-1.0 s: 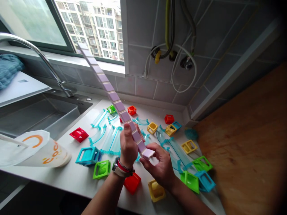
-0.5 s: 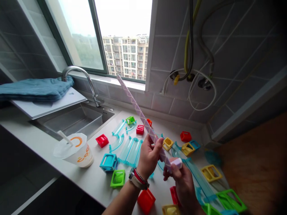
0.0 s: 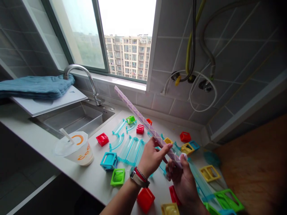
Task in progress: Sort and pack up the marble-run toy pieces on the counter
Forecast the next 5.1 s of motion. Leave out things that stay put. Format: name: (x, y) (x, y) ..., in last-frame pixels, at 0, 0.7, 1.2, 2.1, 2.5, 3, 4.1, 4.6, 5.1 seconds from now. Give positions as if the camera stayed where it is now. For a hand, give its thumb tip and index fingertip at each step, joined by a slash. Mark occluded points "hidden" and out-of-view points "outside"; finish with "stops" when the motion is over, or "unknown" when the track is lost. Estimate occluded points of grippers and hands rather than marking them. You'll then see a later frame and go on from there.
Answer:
lilac snake twist puzzle: (148, 127) (140, 122) (142, 123) (147, 120) (147, 116) (148, 111) (140, 145) (143, 134) (141, 134)
left hand: (172, 145)/(165, 144) (173, 145)/(168, 146) (176, 153)/(169, 154) (170, 147)/(164, 156) (173, 151)/(166, 153) (177, 155)/(170, 156) (177, 157)/(171, 156) (175, 156)/(167, 159) (181, 164)/(173, 166)
right hand: (182, 154)/(174, 162) (180, 158)/(173, 165) (178, 160)/(171, 164) (176, 166)/(178, 149) (177, 166)/(176, 161) (186, 159)/(174, 162) (187, 156)/(185, 173) (185, 176)/(173, 156) (183, 162)/(178, 167)

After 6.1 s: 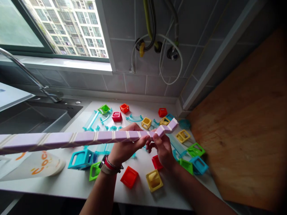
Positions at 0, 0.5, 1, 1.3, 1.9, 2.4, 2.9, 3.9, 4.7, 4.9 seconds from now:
lilac snake twist puzzle: (108, 137) (119, 151) (117, 129) (118, 135) (119, 135) (123, 142) (129, 137) (129, 139) (136, 143) (137, 139)
left hand: (150, 138)/(141, 138) (151, 142)/(143, 138) (144, 138)/(138, 142) (150, 142)/(141, 142) (146, 133)/(140, 139) (151, 140)/(141, 143) (147, 137)/(141, 145) (153, 142)/(144, 153) (155, 143)/(147, 145) (154, 143)/(146, 142)
right hand: (156, 133)/(150, 139) (153, 135)/(155, 146) (156, 164)/(143, 139) (156, 145)/(147, 139) (159, 132)/(156, 139) (152, 135)/(157, 147) (156, 151)/(152, 144) (159, 147)/(156, 153) (155, 134)/(153, 146) (154, 136)/(153, 147)

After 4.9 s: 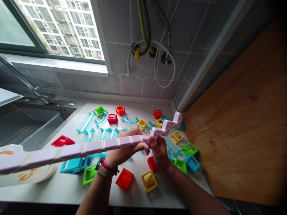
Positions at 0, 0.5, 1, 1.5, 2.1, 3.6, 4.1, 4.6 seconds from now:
lilac snake twist puzzle: (132, 140) (130, 135) (135, 141) (132, 136) (136, 139) (141, 136) (130, 155) outside
left hand: (149, 144)/(142, 143) (137, 131)/(134, 142) (141, 137)/(137, 147) (144, 135)/(143, 136) (132, 124)/(133, 145) unknown
right hand: (149, 137)/(148, 149) (152, 140)/(147, 136) (160, 154)/(148, 143) (155, 143)/(148, 136) (142, 153)/(143, 141) (148, 139)/(143, 138) (131, 158)/(130, 156) outside/(135, 208)

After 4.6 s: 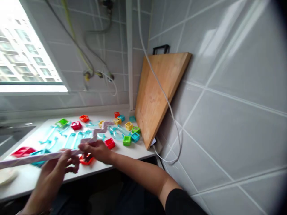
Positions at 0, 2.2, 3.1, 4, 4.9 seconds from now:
lilac snake twist puzzle: (74, 152) (81, 179) (92, 161) (91, 168) (108, 161)
left hand: (73, 150)/(75, 156) (78, 180)/(80, 188) (72, 170)/(83, 177) (95, 180)/(88, 186) (79, 168)/(85, 185)

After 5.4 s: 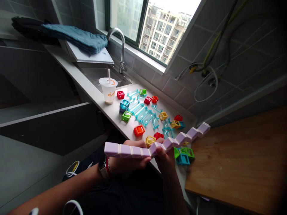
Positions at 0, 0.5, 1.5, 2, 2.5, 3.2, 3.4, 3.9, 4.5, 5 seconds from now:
lilac snake twist puzzle: (164, 145) (173, 149) (167, 149) (166, 137) (178, 150) (170, 146) (165, 139) (152, 127) (134, 115) (142, 112)
left hand: (151, 157)/(144, 156) (145, 142)/(146, 158) (149, 150)/(145, 154) (147, 144)/(144, 149) (141, 135)/(138, 151) (146, 148)/(143, 157) (147, 153)/(144, 156) (128, 129)/(128, 142) (106, 103)/(105, 112) (123, 78)/(128, 83)
right hand: (157, 147)/(154, 149) (145, 161)/(146, 146) (164, 166)/(153, 152) (152, 146)/(151, 141) (153, 150)/(153, 149) (156, 157)/(152, 149) (154, 140)/(152, 148) (158, 137)/(152, 131) (165, 131)/(163, 126) (165, 133)/(161, 131)

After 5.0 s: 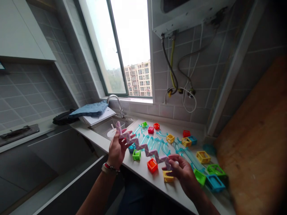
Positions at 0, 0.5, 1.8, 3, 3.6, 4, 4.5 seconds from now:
lilac snake twist puzzle: (143, 149) (145, 158) (149, 190) (157, 189) (162, 186) (158, 191) (159, 185)
left hand: (121, 131)/(126, 131) (156, 124)/(158, 125) (169, 167)/(163, 173) (165, 152)/(165, 162) (172, 164)/(171, 167) (174, 166)/(175, 171) (170, 160)/(171, 169)
right hand: (170, 160)/(169, 159) (187, 152)/(180, 154) (170, 161)/(172, 175) (168, 162)/(165, 157) (172, 159)/(170, 157) (173, 163)/(173, 163) (174, 163)/(172, 155)

